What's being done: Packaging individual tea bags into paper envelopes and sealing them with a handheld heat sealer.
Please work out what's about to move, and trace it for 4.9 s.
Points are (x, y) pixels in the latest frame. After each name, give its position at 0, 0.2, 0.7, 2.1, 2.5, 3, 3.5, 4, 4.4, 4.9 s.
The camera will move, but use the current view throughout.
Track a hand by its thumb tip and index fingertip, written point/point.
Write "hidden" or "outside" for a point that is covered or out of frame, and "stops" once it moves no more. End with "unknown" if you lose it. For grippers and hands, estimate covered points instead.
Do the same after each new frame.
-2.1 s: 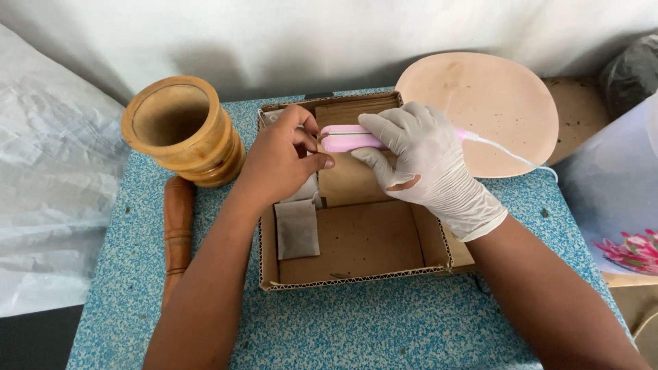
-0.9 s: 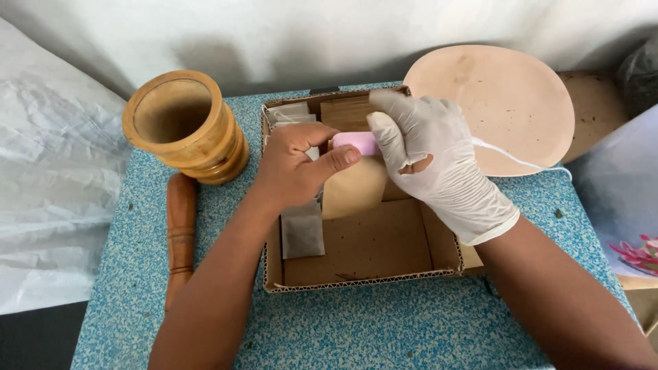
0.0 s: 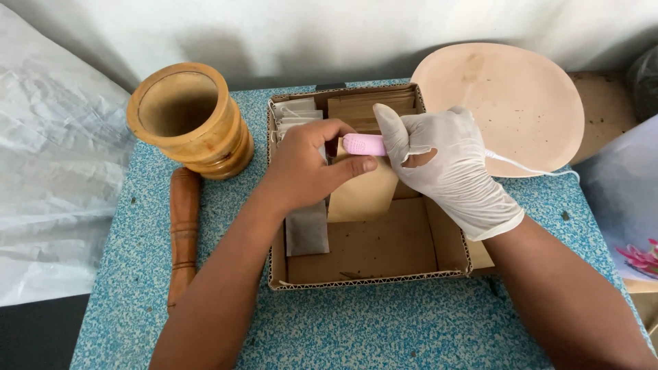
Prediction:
pink handheld heat sealer: (376, 145) (377, 147) (379, 149) (375, 150) (377, 146) (373, 157) (369, 154) (364, 157) (374, 152) (386, 140)
brown paper envelope: (362, 187) (366, 179) (369, 179) (367, 198) (366, 198) (379, 185) (376, 182) (362, 185) (366, 180) (374, 184)
left hand: (374, 161)/(360, 148) (372, 163)/(359, 150) (374, 166)/(356, 153) (382, 159)/(367, 144) (387, 178)/(368, 122) (376, 175)/(365, 153) (379, 166)/(357, 144) (366, 185)/(362, 158) (365, 173)/(370, 142) (381, 171)/(370, 129)
right hand: (377, 123)/(383, 136) (379, 124)/(386, 138) (381, 126)/(391, 141) (371, 128)/(389, 147) (369, 128)/(389, 148) (371, 125)/(399, 163) (371, 129)/(407, 161) (372, 124)/(408, 163) (382, 115)/(416, 159) (394, 103)/(423, 151)

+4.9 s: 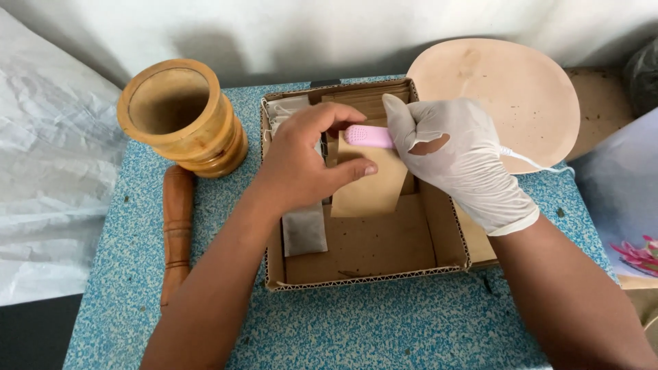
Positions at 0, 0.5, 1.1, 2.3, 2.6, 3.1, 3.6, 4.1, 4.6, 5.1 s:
pink handheld heat sealer: (380, 137) (361, 149) (370, 146) (364, 130) (370, 135) (370, 136) (368, 136) (370, 135) (368, 137) (369, 129)
brown paper envelope: (368, 181) (363, 179) (366, 177) (356, 172) (356, 173) (350, 176) (353, 177) (356, 172) stops
left hand: (375, 168)/(364, 125) (372, 164)/(358, 144) (366, 156)/(362, 132) (353, 139)/(333, 140) (359, 146)/(335, 148) (353, 147)/(328, 144) (354, 168)/(344, 118) (357, 164)/(348, 128) (353, 184)/(353, 125) (352, 181)/(347, 122)
right hand: (388, 99)/(418, 148) (359, 123)/(396, 154) (374, 130)/(379, 136) (372, 135)/(370, 110) (367, 149)/(376, 132) (364, 144)/(383, 137) (377, 140)/(393, 139) (381, 136)/(388, 142) (376, 137)/(405, 156) (382, 128)/(354, 134)

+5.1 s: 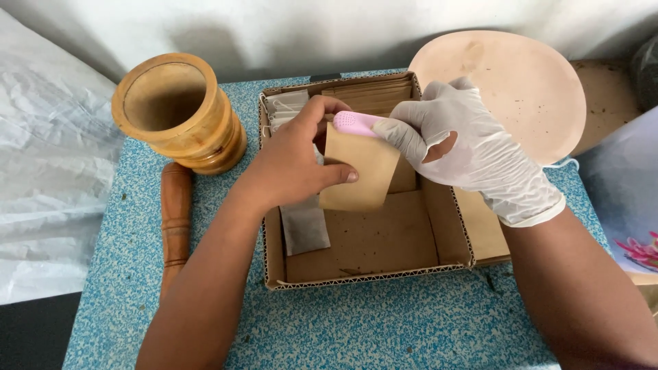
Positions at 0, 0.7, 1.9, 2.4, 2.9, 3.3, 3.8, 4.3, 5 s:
pink handheld heat sealer: (370, 125) (390, 98) (395, 99) (395, 104) (394, 114) (394, 123) (502, 138) (631, 212) (607, 225)
brown paper envelope: (359, 170) (367, 153) (371, 159) (378, 169) stops
left hand: (353, 179)/(347, 119) (344, 156)/(329, 120) (333, 164)/(340, 131) (330, 152)/(336, 129) (331, 155)/(335, 123) (344, 165)/(330, 99) (428, 150)/(428, 96) (535, 183)/(548, 176) (407, 150)/(411, 101)
right hand: (383, 125)/(355, 131) (392, 107)/(402, 109) (383, 122)/(396, 95) (379, 135)/(392, 94) (376, 145)/(401, 117) (376, 151)/(422, 137) (451, 163)/(493, 154) (559, 202)/(626, 243) (457, 170)/(471, 136)

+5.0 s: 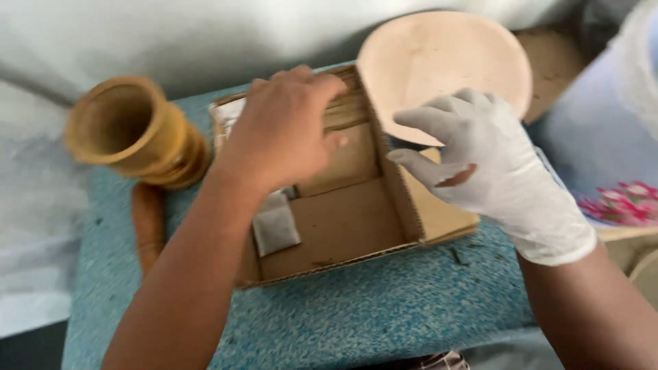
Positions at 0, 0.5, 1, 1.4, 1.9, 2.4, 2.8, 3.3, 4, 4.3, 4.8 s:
pink handheld heat sealer: (522, 184) (501, 195) stops
brown paper envelope: (341, 162) (313, 166) (315, 158) (316, 163) (313, 161) (313, 160) (316, 164) (312, 163) (292, 156) stops
left hand: (344, 139)/(341, 92) (276, 176)/(273, 137) (280, 170)/(275, 117) (284, 168)/(282, 124) (287, 170)/(281, 121) (284, 167)/(281, 133) (285, 167)/(283, 149) (289, 173)/(283, 143) (246, 206)/(250, 207) (250, 204)/(265, 206) (243, 200)/(256, 181)
right hand: (392, 152)/(400, 118) (329, 180)/(325, 134) (333, 163)/(333, 128) (344, 161)/(337, 130) (352, 161)/(346, 134) (351, 159)/(347, 125) (347, 157)/(353, 121) (344, 166)/(346, 133) (311, 212)/(303, 201) (306, 228)/(280, 223) (291, 240)/(265, 225)

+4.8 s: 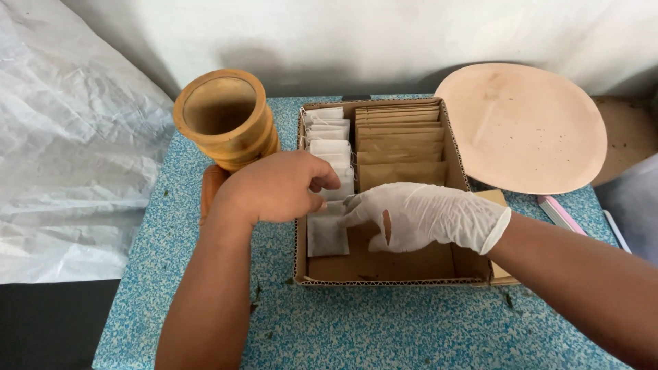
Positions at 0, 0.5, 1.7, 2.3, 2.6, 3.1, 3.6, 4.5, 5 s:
pink handheld heat sealer: (565, 220) (565, 220) (565, 220) (565, 220) (565, 220) (565, 220) (565, 220) (611, 248) (623, 255)
white tea bag with string: (328, 230) (329, 233) (376, 191) (396, 189) (397, 191) (388, 191) (389, 190) (396, 183) (396, 183)
left hand: (324, 202)/(333, 188) (320, 223)/(328, 209) (368, 179)/(363, 174) (384, 177)/(373, 180) (378, 183)/(374, 181) (372, 177)/(368, 163) (383, 181)/(375, 155) (545, 245)/(574, 205) (562, 256)/(598, 227)
right hand: (365, 250)/(335, 230) (361, 260)/(341, 236) (401, 190)/(412, 202) (414, 181)/(400, 148) (411, 177)/(400, 148) (409, 179)/(401, 145) (410, 183)/(409, 144) (557, 252)/(597, 222) (574, 268)/(601, 230)

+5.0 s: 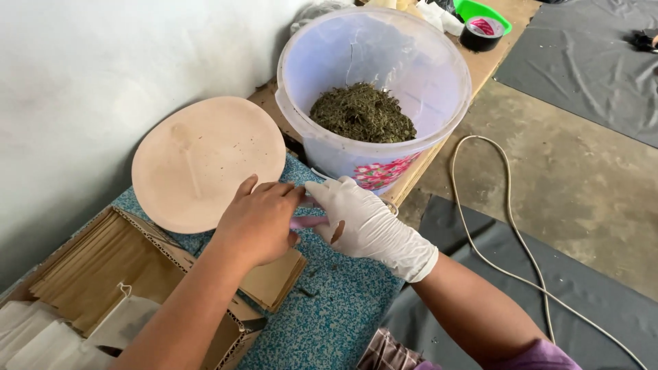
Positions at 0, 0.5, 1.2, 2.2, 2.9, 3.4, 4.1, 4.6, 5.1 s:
pink handheld heat sealer: (311, 214) (281, 207) (48, 335) (38, 357) (29, 337) (27, 353) (24, 356) (25, 356) (19, 363)
white tea bag with string: (125, 324) (125, 324) (125, 324) (119, 338) (116, 323) (114, 327) (112, 327) (114, 327) (110, 333)
left hand: (296, 237)/(301, 196) (266, 224)/(268, 189) (112, 355)/(42, 339) (86, 348)/(86, 358) (92, 331)/(91, 337) (77, 334)/(82, 338) (89, 334)/(85, 349) (92, 336)/(88, 349) (92, 335)/(87, 325)
right hand: (316, 232)/(308, 193) (278, 230)/(275, 184) (147, 275)/(99, 255) (127, 293)/(97, 287) (108, 301)/(91, 272) (113, 304)/(86, 281) (116, 301)/(84, 281) (115, 297)/(86, 285) (113, 296)/(88, 288)

